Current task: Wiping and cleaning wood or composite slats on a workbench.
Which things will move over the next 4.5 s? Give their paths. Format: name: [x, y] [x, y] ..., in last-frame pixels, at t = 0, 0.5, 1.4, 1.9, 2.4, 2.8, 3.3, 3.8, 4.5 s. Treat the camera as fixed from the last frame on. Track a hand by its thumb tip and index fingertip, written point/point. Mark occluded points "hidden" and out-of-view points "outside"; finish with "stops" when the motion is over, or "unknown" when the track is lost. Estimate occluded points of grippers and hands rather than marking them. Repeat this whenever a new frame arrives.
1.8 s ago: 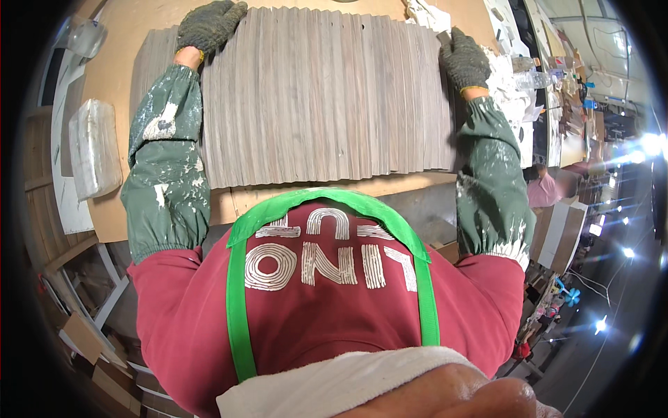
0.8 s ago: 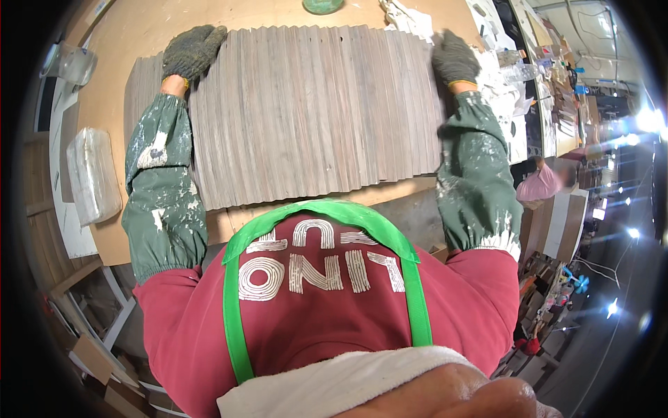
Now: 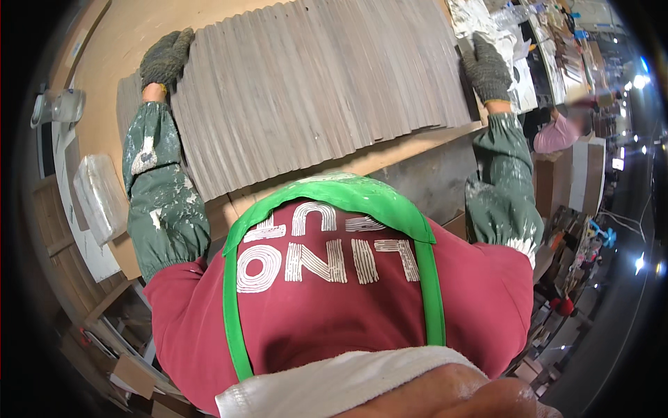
small grey-white sanding block: [466, 48] [460, 96] [477, 100] [437, 38] outside outside outside outside outside
left hand: [188, 36]/[176, 37] [183, 36]/[173, 38] [181, 37]/[172, 39] [180, 41]/[169, 44] [179, 45]/[168, 50] [179, 47]/[169, 49] [180, 46]/[170, 49] [187, 38]/[175, 40] [200, 32]/[187, 32]
right hand: [456, 48]/[468, 35] [459, 113]/[466, 90] [473, 109]/[481, 90] [443, 45]/[448, 28] outside outside outside [309, 9]/outside [294, 4]/outside

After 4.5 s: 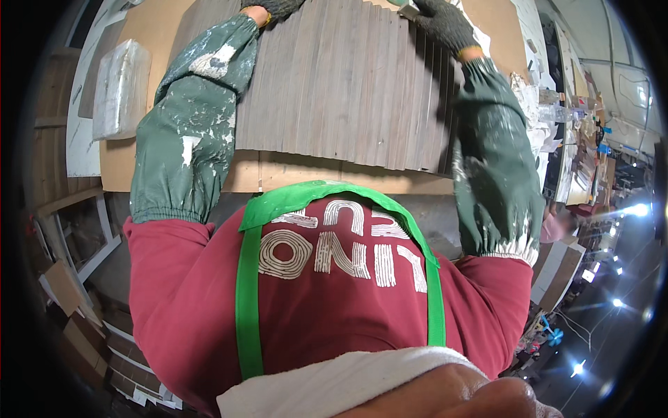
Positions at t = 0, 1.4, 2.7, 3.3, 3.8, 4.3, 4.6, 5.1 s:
small grey-white sanding block: [409, 13] [455, 192] [449, 68] [457, 71] [432, 19] [429, 27] [426, 144] [446, 188]
left hand: outside outside/[320, 8] outside outside unknown
right hand: [405, 16]/[411, 3] [449, 202]/[464, 182] [451, 81]/[464, 68] [450, 77]/[460, 68] [433, 25]/[442, 17] [428, 37]/[438, 34] [424, 153]/[438, 135] [441, 202]/[457, 188]

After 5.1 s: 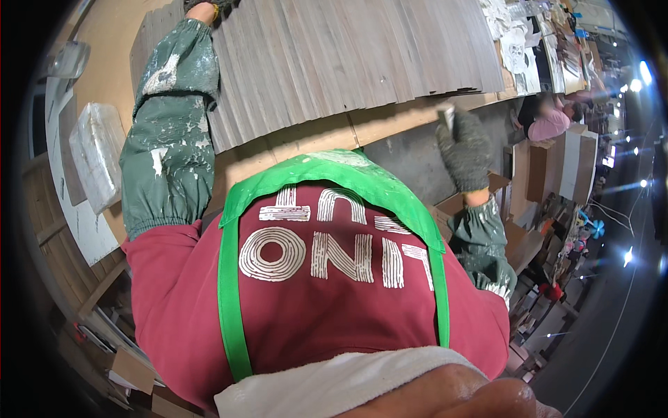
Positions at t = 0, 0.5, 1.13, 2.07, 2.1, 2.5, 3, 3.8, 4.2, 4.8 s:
small grey-white sanding block: [446, 113] [453, 50] [412, 92] outside outside [390, 72] [426, 11] outside outside outside
right hand: [446, 128]/[457, 111] [448, 56]/[461, 44] [410, 97]/[425, 78] outside outside [396, 78]/[400, 63] [415, 13]/outside outside outside outside

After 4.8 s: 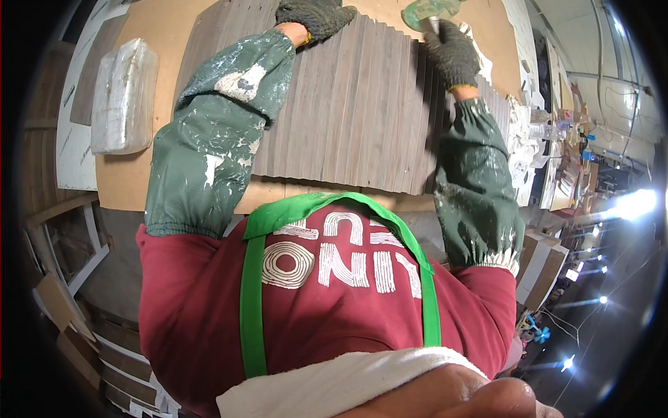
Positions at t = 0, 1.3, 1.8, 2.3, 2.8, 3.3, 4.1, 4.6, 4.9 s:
small grey-white sanding block: [430, 26] [411, 16] [380, 10] [384, 2] [391, 0] [372, 25] [384, 45] [356, 85] [368, 44]
right hand: [419, 32]/[433, 26] [408, 23]/[413, 12] [381, 18]/[390, 9] [387, 13]/[392, 8] [394, 13]/[396, 8] [379, 34]/[387, 28] [389, 55]/[400, 42] [365, 92]/[374, 69] [378, 49]/[389, 32]

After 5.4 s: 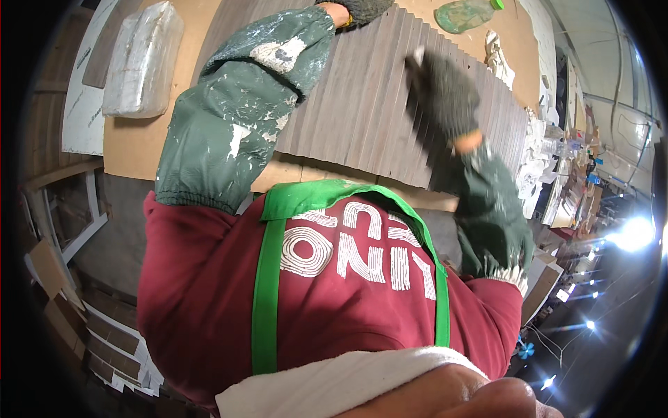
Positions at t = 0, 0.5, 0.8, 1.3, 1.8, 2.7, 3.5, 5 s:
small grey-white sanding block: [415, 59] [399, 120] [379, 139] [438, 116] [454, 143] [406, 145] [431, 91] [423, 188]
left hand: outside outside outside outside [435, 67]/[435, 47] outside outside [423, 138]/[428, 129]
right hand: [413, 78]/[423, 58] [404, 133]/[411, 110] [397, 152]/[405, 125] [432, 132]/[445, 113] [450, 148]/[463, 136] [402, 158]/[421, 133] [428, 105]/[442, 89] [420, 200]/[439, 183]

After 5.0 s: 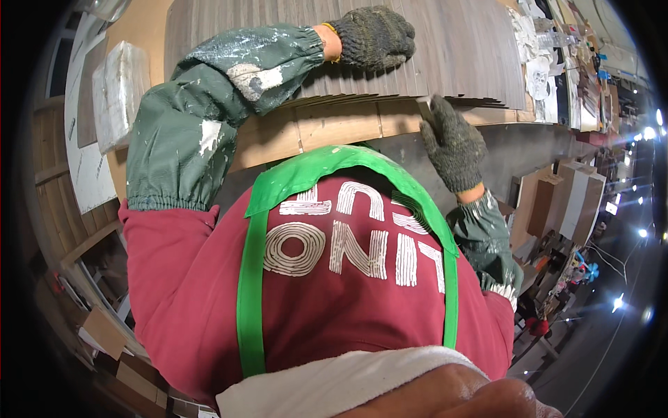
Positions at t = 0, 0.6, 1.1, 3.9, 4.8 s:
small grey-white sanding block: [426, 108] [407, 87] [444, 39] [457, 1] [486, 96]
left hand: [404, 58]/[406, 49] [400, 34]/[398, 30] [273, 50]/[283, 38] [415, 135]/[412, 128] [448, 132]/[445, 126]
right hand: [429, 121]/[440, 96] [427, 93]/[436, 71] [445, 55]/[447, 41] [459, 3]/outside [493, 109]/[486, 86]

